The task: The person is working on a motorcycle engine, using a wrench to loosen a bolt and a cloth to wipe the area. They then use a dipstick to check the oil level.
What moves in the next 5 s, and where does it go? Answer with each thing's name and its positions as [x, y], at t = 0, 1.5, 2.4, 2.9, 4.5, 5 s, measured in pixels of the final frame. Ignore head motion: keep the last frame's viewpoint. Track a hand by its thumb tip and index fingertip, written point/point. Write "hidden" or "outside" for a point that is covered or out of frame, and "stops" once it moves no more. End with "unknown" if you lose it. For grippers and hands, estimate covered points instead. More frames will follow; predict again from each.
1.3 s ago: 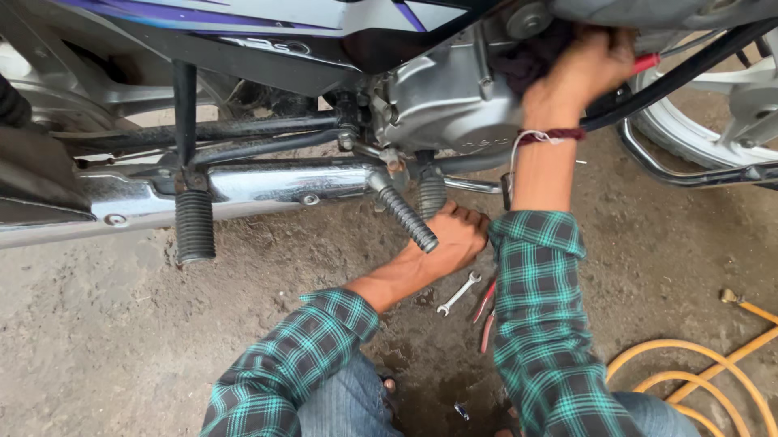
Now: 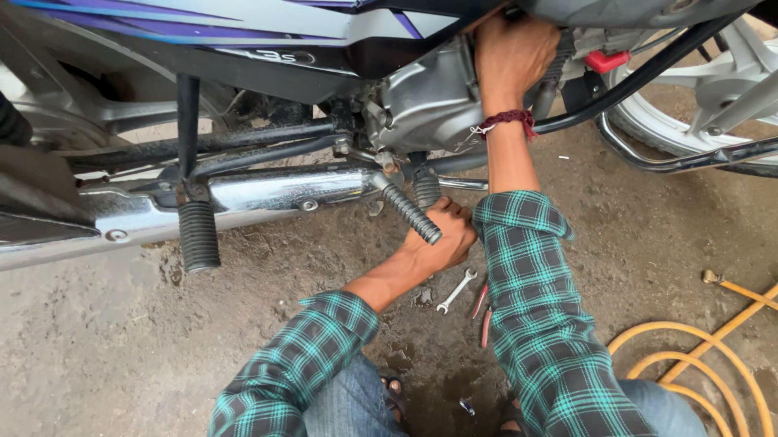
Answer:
dark purple cloth: hidden [456, 35] [482, 48] [522, 43] hidden hidden
right hand: [499, 4]/[520, 23] [476, 12]/[485, 11] [495, 55]/[511, 24] [525, 27]/[545, 40] unknown

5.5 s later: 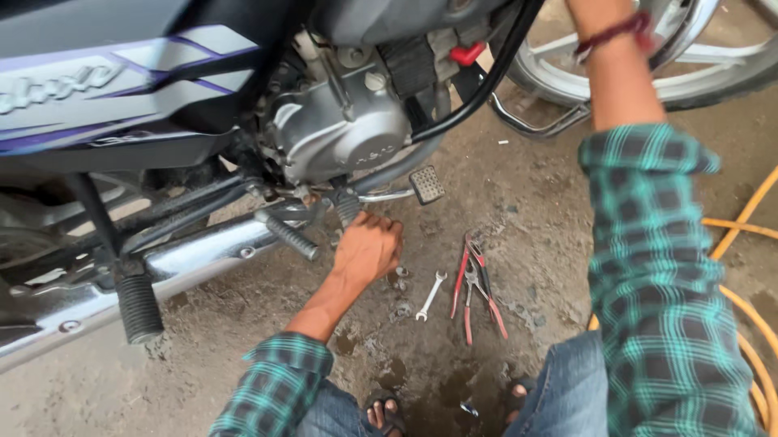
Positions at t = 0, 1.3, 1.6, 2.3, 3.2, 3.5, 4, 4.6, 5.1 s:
dark purple cloth: hidden [399, 62] [410, 72] [419, 121] [358, 124] [333, 101] [355, 104] [401, 150] [396, 151]
left hand: [395, 246]/[391, 238] [393, 248]/[390, 233] [393, 253]/[390, 234] [401, 249]/[396, 237] [405, 252]/[403, 233] [405, 262]/[402, 235] [402, 259]/[401, 238] stops

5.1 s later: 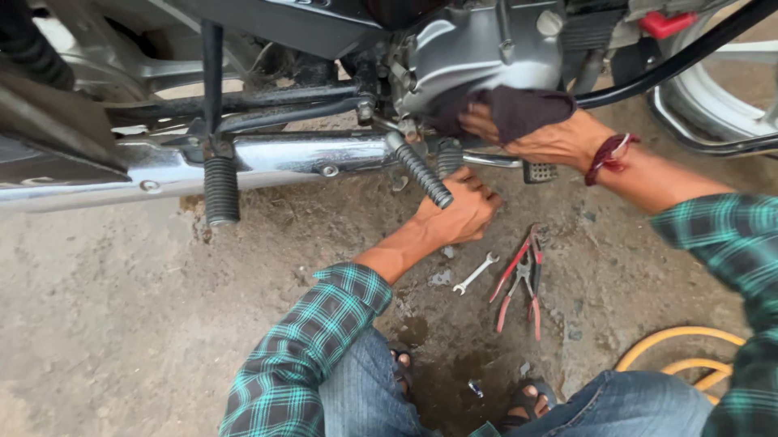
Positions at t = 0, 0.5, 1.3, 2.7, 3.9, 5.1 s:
dark purple cloth: [511, 110] [508, 117] [481, 110] [501, 83] [532, 105] [493, 146]
right hand: [497, 137]/[464, 119] [522, 160]/[521, 148] [480, 133]/[444, 120] [485, 95]/[484, 93] [507, 127]/[518, 122] [483, 118]/[494, 113]

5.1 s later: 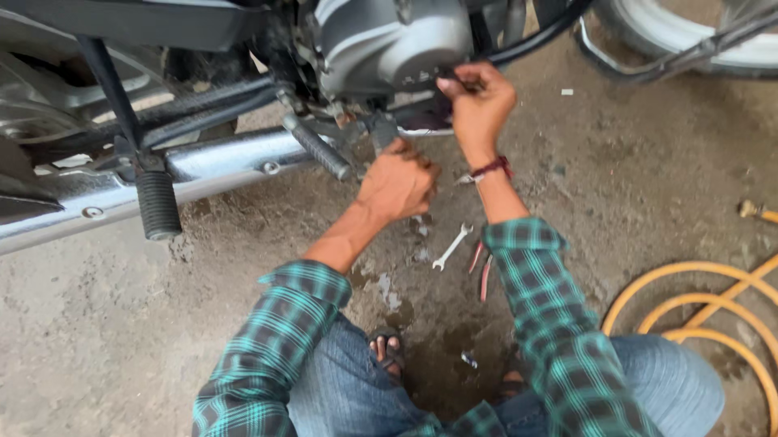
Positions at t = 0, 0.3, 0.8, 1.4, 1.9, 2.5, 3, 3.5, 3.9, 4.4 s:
dark purple cloth: [434, 107] [422, 62] [418, 111] [440, 106] [449, 112] [429, 63] [426, 80] [472, 39] outside outside
right hand: [418, 79]/[427, 72] [408, 78]/[419, 75] [414, 79]/[420, 84] [430, 80]/[442, 78] [441, 80]/[454, 75] [426, 84]/[428, 83] [424, 80]/[429, 75] [493, 7]/[486, 14] outside outside/[464, 10]

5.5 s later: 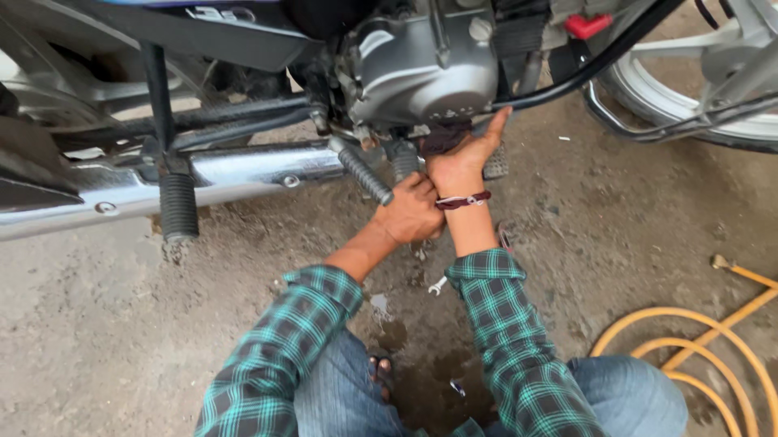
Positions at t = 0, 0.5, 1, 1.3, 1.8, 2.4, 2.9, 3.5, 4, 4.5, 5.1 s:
dark purple cloth: [444, 138] [455, 136] [466, 128] [444, 128] [486, 103] [444, 86] [481, 84] [447, 91] [459, 61] [455, 83] [459, 79]
right hand: [506, 106]/[457, 91] [515, 115]/[473, 97] [524, 86]/[492, 67] [503, 94]/[466, 88] [481, 116]/[482, 123] [441, 83]/[448, 60] [479, 51]/[478, 45] [450, 60]/[448, 55] [449, 91]/[443, 66] [439, 83]/[460, 61] [457, 64]/[448, 55]

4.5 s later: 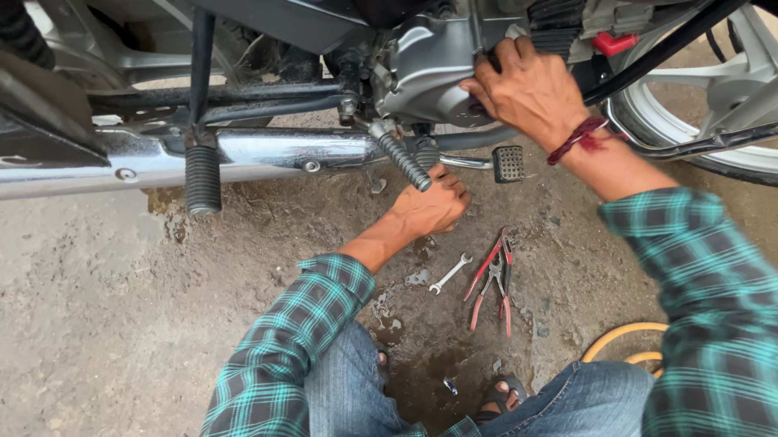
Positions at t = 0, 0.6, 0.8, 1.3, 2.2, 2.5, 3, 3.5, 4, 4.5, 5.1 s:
dark purple cloth: [483, 85] [486, 81] [487, 79] [492, 79] [502, 80] [462, 67] [505, 68] [472, 64] [551, 78] [517, 75] [507, 133]
left hand: [444, 222]/[451, 200] [447, 221]/[454, 197] [448, 221]/[454, 199] [449, 216]/[452, 201] [444, 222]/[452, 198] [444, 217]/[449, 199] [443, 220]/[451, 198] [441, 219]/[447, 200] [444, 217]/[448, 203] [443, 237]/[450, 227] [435, 247]/[454, 233]
right hand: [467, 83]/[490, 64] [487, 66]/[480, 57] [482, 55]/[478, 41] [481, 75]/[478, 64] [505, 70]/[508, 52] [470, 66]/[462, 54] [494, 52]/[504, 37] [477, 53]/[472, 45] [553, 71]/[555, 53] [510, 96]/[508, 72] [509, 126]/[514, 116]

